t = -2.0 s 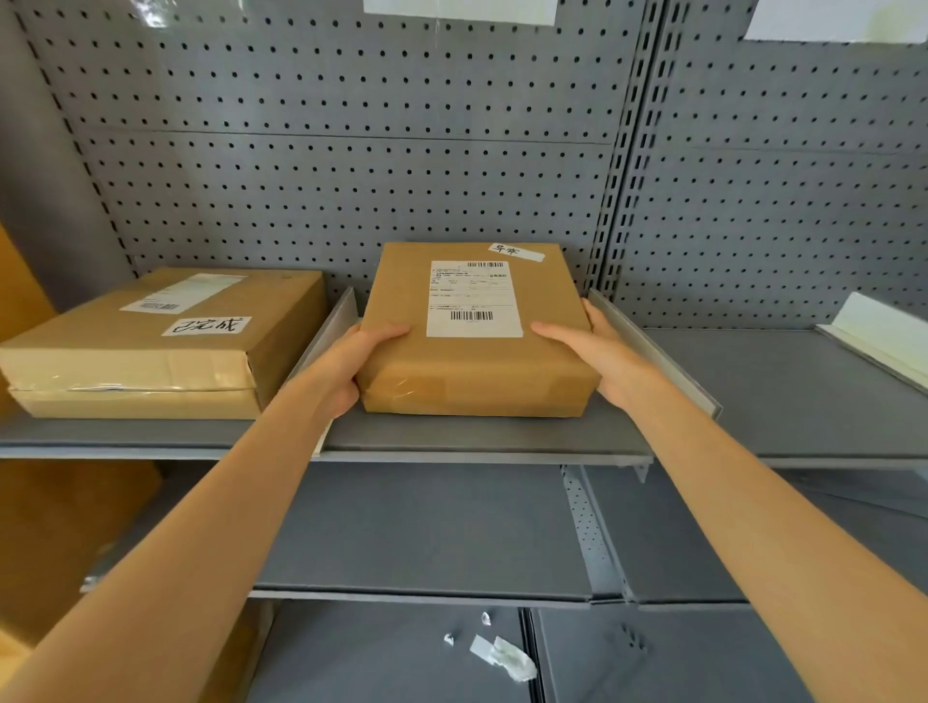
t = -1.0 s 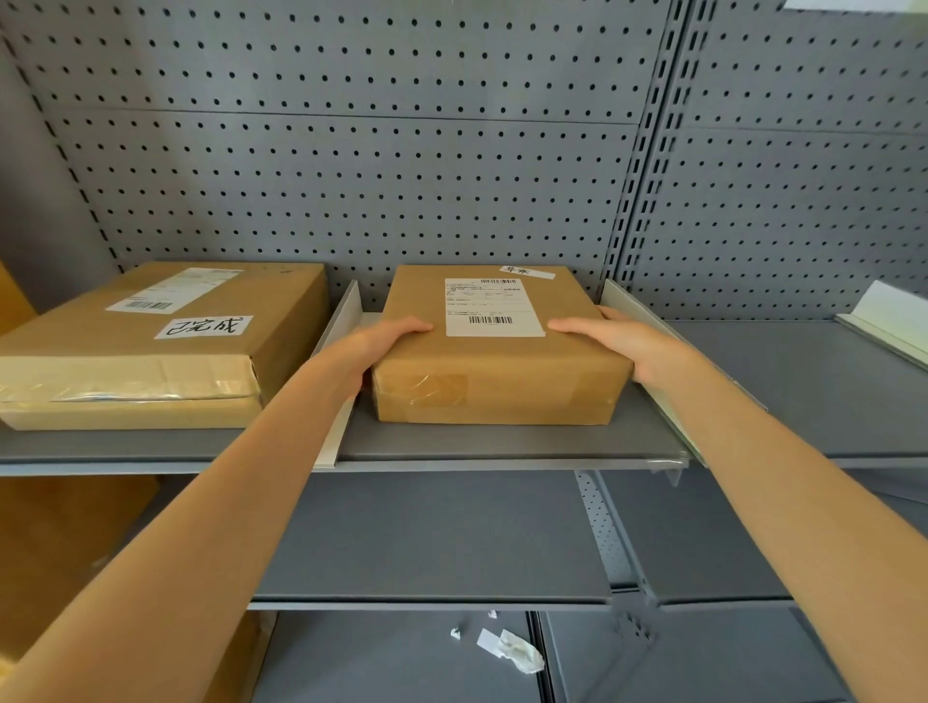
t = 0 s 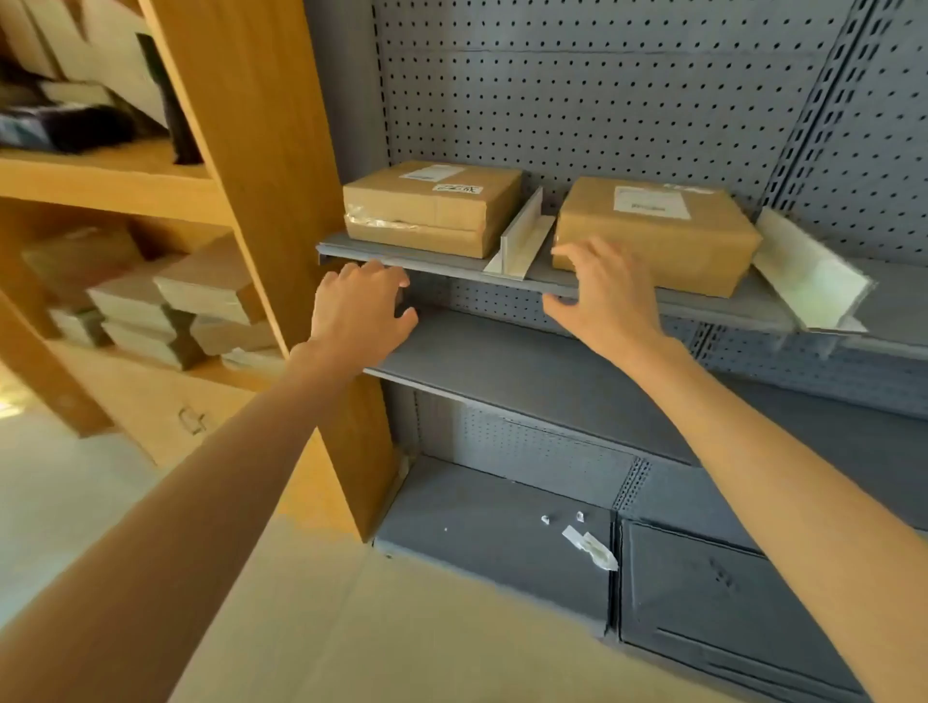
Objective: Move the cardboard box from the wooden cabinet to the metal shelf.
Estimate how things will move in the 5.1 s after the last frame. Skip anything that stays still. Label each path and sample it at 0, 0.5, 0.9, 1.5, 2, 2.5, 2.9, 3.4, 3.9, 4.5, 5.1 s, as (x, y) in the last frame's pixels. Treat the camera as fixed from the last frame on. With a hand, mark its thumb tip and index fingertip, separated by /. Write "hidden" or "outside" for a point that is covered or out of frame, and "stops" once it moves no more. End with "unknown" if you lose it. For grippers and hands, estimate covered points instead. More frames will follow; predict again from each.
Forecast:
flat cardboard box with red-bordered sticker: (218, 278) (218, 278) (218, 278) (218, 278) (218, 278) (218, 278) (218, 278) (218, 278) (217, 280) (109, 298) outside
left hand: (417, 300)/(404, 272) outside outside outside outside (58, 271)/(72, 259) (109, 296)/(121, 268) (168, 317)/(176, 275) (174, 315)/(181, 278) (61, 348)/(61, 295) outside
right hand: (542, 291)/(557, 252) (145, 336)/(163, 286) outside outside (64, 267)/(86, 241) (113, 296)/(136, 277) (156, 311)/(174, 282) (226, 337)/(216, 284) (239, 330)/(216, 285) (123, 368)/(97, 305) outside

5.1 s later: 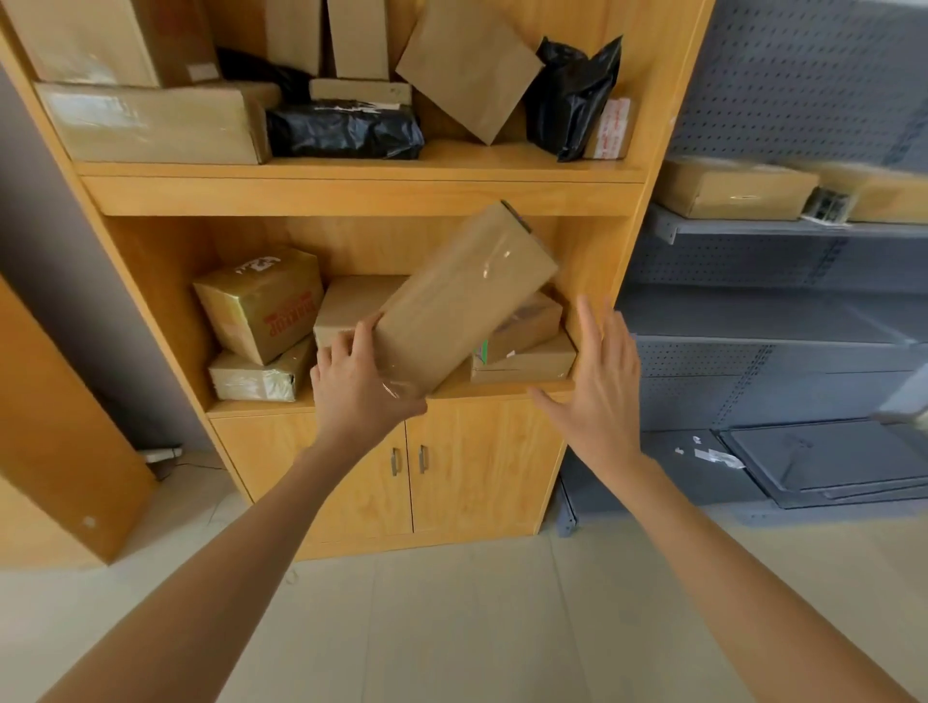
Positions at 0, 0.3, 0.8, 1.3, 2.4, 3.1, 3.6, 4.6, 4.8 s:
flat cardboard box with red-bordered sticker: (461, 300) (447, 306) (505, 303) (508, 297) (506, 305) (564, 307) (836, 316) outside outside
left hand: (425, 404)/(374, 319) (449, 361)/(417, 356) (493, 384)/(474, 372) (439, 371)/(430, 360) (418, 362)/(420, 333) (474, 338)/(470, 297) (753, 315)/(718, 273) outside outside
right hand: (524, 386)/(585, 297) (509, 402)/(569, 371) (549, 379)/(566, 364) (588, 353)/(630, 374) (625, 344)/(623, 338) (666, 363)/(662, 345) outside outside outside

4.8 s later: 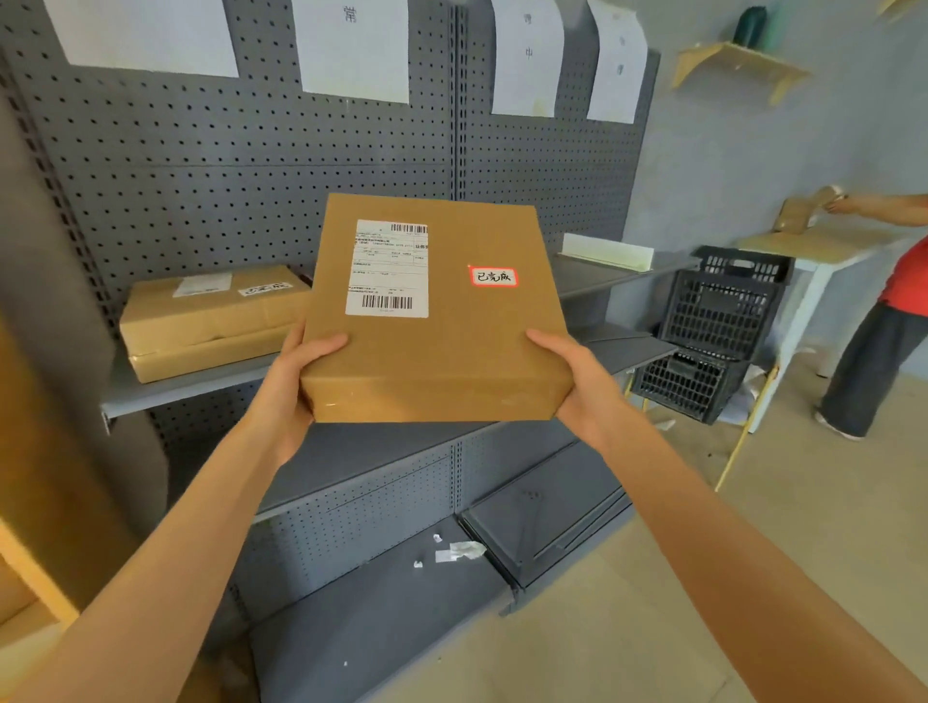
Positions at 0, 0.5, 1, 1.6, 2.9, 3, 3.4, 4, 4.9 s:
flat cardboard box with red-bordered sticker: (432, 309) (306, 232) (211, 226) (193, 249) (210, 256) (210, 256) (210, 256) (210, 256) hidden
left hand: (347, 337)/(333, 307) (223, 259)/(206, 236) (129, 225)/(109, 228) (108, 244)/(111, 255) (95, 232)/(42, 229) (100, 241)/(49, 227) (105, 335)/(68, 312) outside unknown
right hand: (523, 333)/(522, 325) (377, 249)/(379, 242) (271, 221)/(276, 220) (254, 231)/(259, 236) (276, 222)/(304, 218) (275, 228)/(299, 214) (283, 296)/(297, 263) (132, 507)/(148, 450) unknown

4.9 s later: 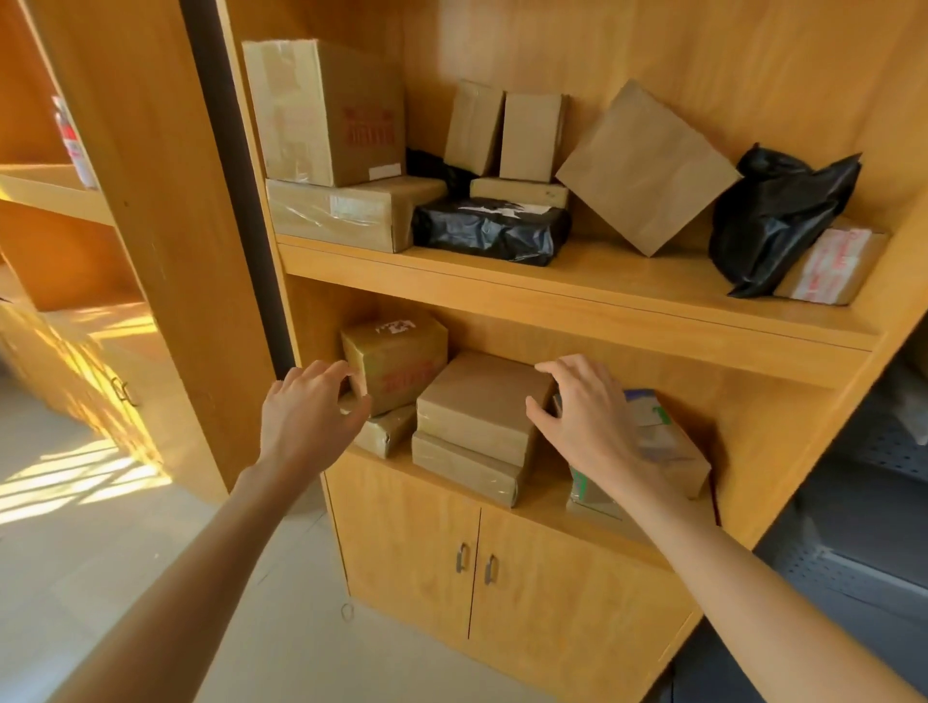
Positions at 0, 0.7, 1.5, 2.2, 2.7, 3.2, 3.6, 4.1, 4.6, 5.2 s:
tall cardboard box with red MAKEUP print: (326, 112) (326, 112) (401, 145) (444, 147) (454, 170) (430, 200) (433, 228) (423, 194) (424, 181) (444, 172)
left hand: (374, 389)/(356, 365) (309, 224)/(285, 193) (297, 123)/(254, 82) (302, 129)/(294, 92) (296, 151)/(278, 104) (263, 160)/(278, 161) (292, 211)/(315, 214) (295, 170)/(246, 139) (264, 130)/(237, 136) (216, 145)/(301, 169)
right hand: (528, 396)/(541, 365) (398, 229)/(411, 203) (307, 124)/(369, 95) (319, 143)/(359, 108) (319, 171)/(369, 126) (323, 158)/(370, 163) (331, 224)/(369, 208) (276, 197)/(369, 153) (291, 163)/(404, 132) (296, 172)/(417, 174)

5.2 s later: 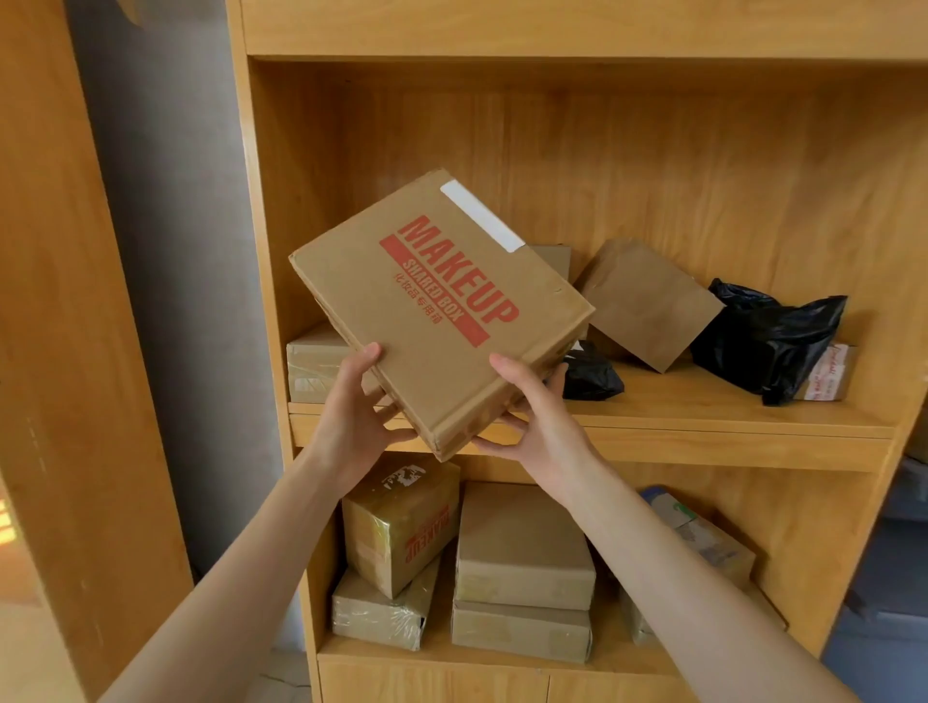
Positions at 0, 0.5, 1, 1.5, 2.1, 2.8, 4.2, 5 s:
tall cardboard box with red MAKEUP print: (441, 309) (437, 337) (450, 320) (527, 318) outside outside outside outside
left hand: (398, 353)/(403, 346) (330, 242)/(340, 271) (370, 335)/(354, 302) (462, 333)/(433, 290) outside/(865, 353) outside outside outside
right hand: (490, 370)/(542, 341) (455, 439)/(578, 294) (492, 342)/(551, 274) (572, 368)/(629, 309) outside outside outside outside

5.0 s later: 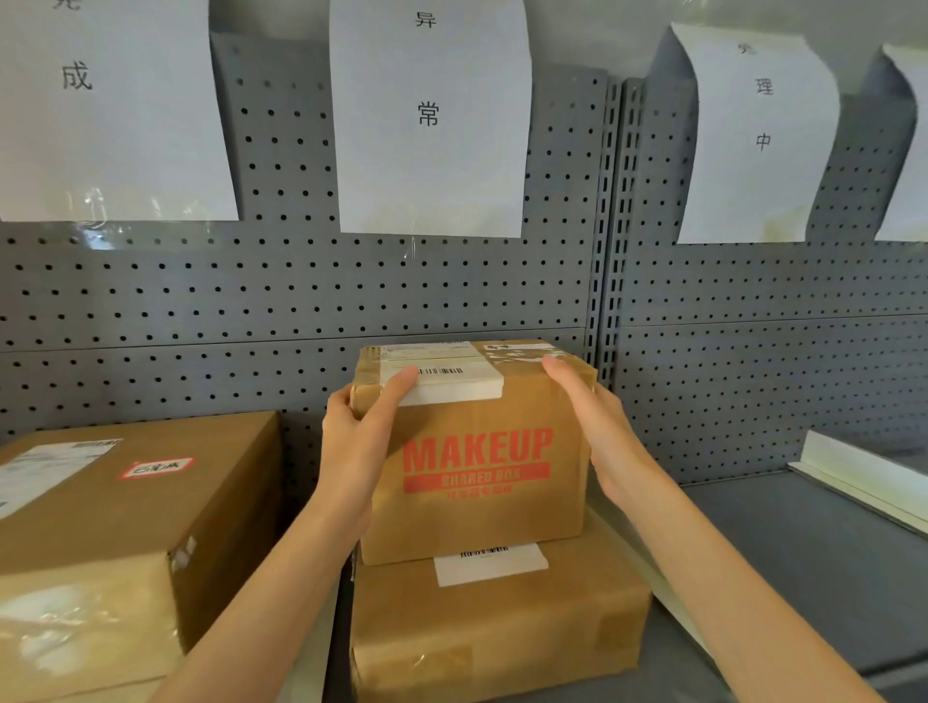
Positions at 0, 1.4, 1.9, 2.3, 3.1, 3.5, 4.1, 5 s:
left hand: (411, 367)/(373, 378) outside/(279, 692) unknown
right hand: (544, 355)/(536, 362) (556, 664)/(565, 607) outside unknown

